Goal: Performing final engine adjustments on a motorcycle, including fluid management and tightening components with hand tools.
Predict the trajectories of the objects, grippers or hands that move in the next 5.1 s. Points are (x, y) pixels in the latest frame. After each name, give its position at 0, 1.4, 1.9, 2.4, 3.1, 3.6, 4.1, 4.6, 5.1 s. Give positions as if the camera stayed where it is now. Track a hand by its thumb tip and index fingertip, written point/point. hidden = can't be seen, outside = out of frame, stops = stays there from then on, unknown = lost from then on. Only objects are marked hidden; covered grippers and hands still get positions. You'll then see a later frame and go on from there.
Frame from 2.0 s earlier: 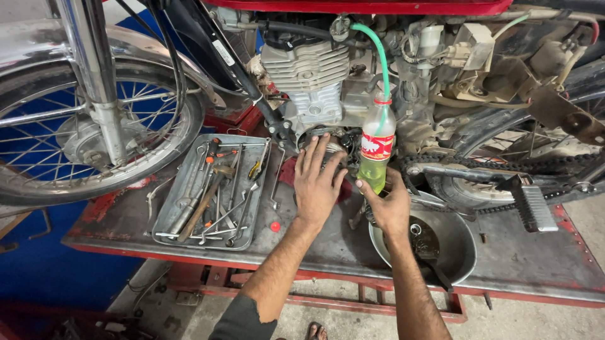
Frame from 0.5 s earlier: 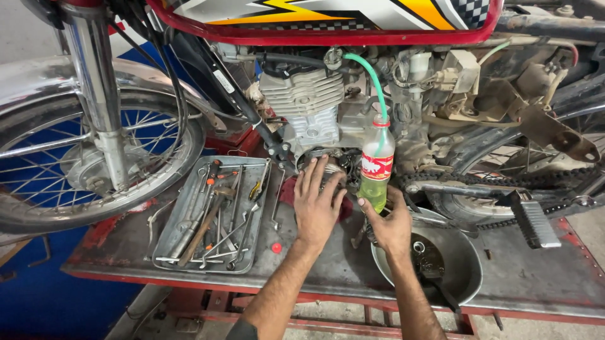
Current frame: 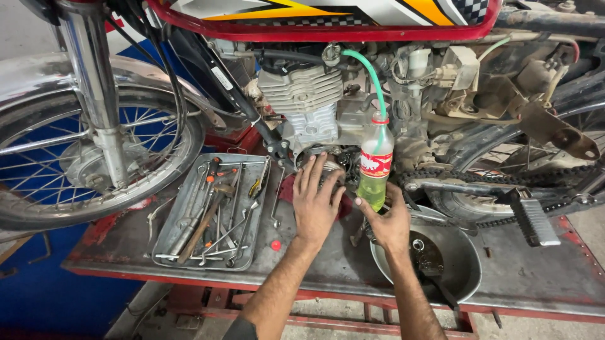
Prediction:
plastic bottle with red label and yellow-green liquid: (375, 165) (372, 164) (372, 164) (372, 164) (372, 164) (372, 164) (372, 164) (373, 164) (341, 121)
left hand: (345, 185)/(341, 172) (318, 214)/(307, 184) (292, 268)/(308, 244) (268, 242)/(259, 219) (311, 212)/(305, 172) (316, 208)/(315, 170) (313, 208)/(315, 170) (315, 209)/(316, 173) (318, 187)/(298, 151)
right hand: (358, 201)/(383, 184) (369, 238)/(388, 221) (299, 250)/(307, 244) (284, 245)/(296, 228) (333, 245)/(347, 222) (331, 235)/(339, 232) (345, 227)/(365, 223) (348, 180)/(378, 170) (311, 140)/(337, 127)

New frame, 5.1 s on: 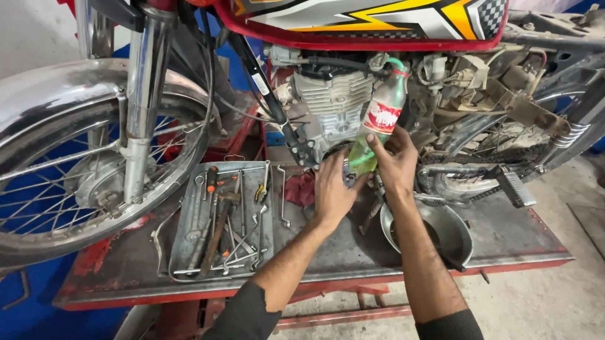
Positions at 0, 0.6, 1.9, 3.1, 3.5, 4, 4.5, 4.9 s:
small orange-handled screwdriver: (224, 182) (224, 182) (224, 182) (224, 182) (223, 185) (222, 189) (284, 219) (376, 191)
left hand: (372, 176)/(348, 147) (370, 170)/(350, 139) (285, 258)/(283, 251) (230, 275)/(231, 277) (232, 214)/(228, 204) (224, 207)/(226, 207) (283, 201)/(284, 208) (385, 188)/(384, 191)
right hand: (366, 135)/(383, 124) (368, 132)/(386, 115) (291, 244)/(294, 244) (233, 234)/(232, 233) (229, 197)/(231, 196) (219, 192)/(221, 185) (285, 225)/(290, 220) (384, 206)/(383, 195)

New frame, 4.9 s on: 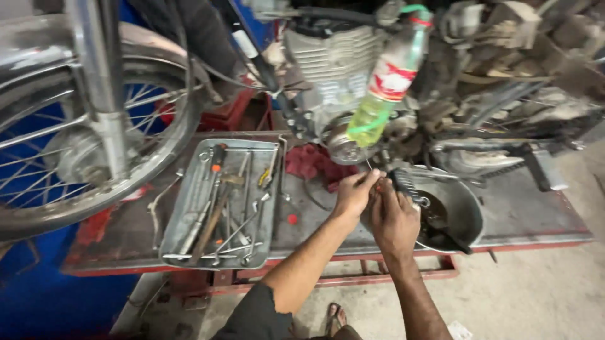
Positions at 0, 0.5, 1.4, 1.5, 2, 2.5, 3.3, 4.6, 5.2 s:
small orange-handled screwdriver: (373, 176) (421, 154) (428, 149) (425, 148) (427, 150) (429, 150) (427, 154) (416, 154) (424, 151)
left hand: (385, 170)/(385, 173) (426, 138)/(420, 142) (423, 138)/(425, 144) (422, 136)/(424, 140) (427, 133)/(425, 137) (427, 135)/(432, 135) (422, 136)/(429, 138) (410, 143)/(419, 143) (416, 135)/(422, 134)
right hand: (380, 193)/(380, 181) (424, 154)/(425, 143) (423, 156)/(427, 143) (421, 153)/(424, 141) (425, 155)/(428, 141) (424, 157)/(424, 145) (425, 160)/(425, 150) (416, 159)/(413, 151) (421, 156)/(420, 143)

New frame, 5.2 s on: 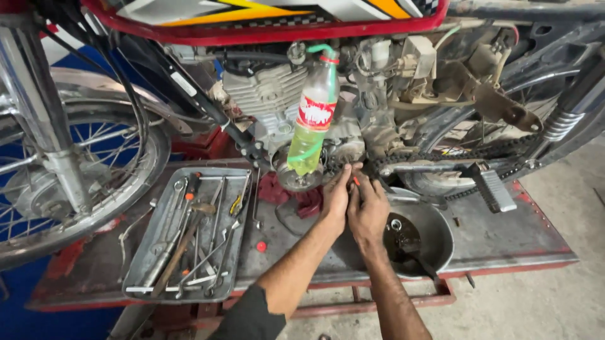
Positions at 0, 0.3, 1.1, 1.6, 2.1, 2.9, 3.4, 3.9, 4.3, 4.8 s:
small orange-handled screwdriver: (355, 179) (361, 180) (351, 181) (360, 169) (361, 161) (360, 150) (370, 152) (381, 173) (367, 179) (367, 181)
left hand: (351, 164)/(359, 162) (357, 165)/(365, 164) (350, 167)/(359, 164) (364, 160)/(367, 159) (362, 159)/(369, 160) (370, 196)/(363, 209) (374, 191)/(376, 195) (368, 180)/(371, 185) (365, 170)/(370, 176) (365, 166)/(370, 170)
right hand: (355, 184)/(351, 171) (360, 187)/(358, 173) (346, 186)/(344, 173) (357, 174)/(358, 161) (362, 163)/(362, 156) (361, 155)/(361, 152) (370, 159)/(368, 150) (380, 177)/(380, 172) (369, 183)/(366, 173) (367, 181)/(365, 170)

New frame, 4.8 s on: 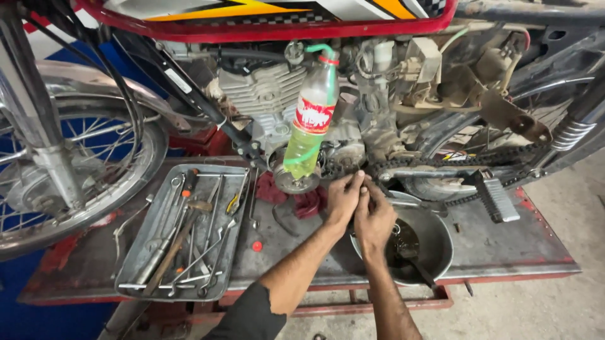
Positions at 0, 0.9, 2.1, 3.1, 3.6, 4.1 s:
small orange-handled screwdriver: (364, 185) (364, 190) (349, 182) (345, 185) (361, 183) (359, 183)
left hand: (363, 170)/(368, 173) (359, 169)/(365, 177) (347, 165)/(359, 177) (344, 170)/(356, 173) (347, 159)/(355, 163) (342, 161)/(352, 169)
right hand: (364, 186)/(363, 175) (362, 194)/(362, 186) (350, 189)/(349, 180) (341, 188)/(343, 180) (361, 192)/(361, 176) (358, 184)/(354, 175)

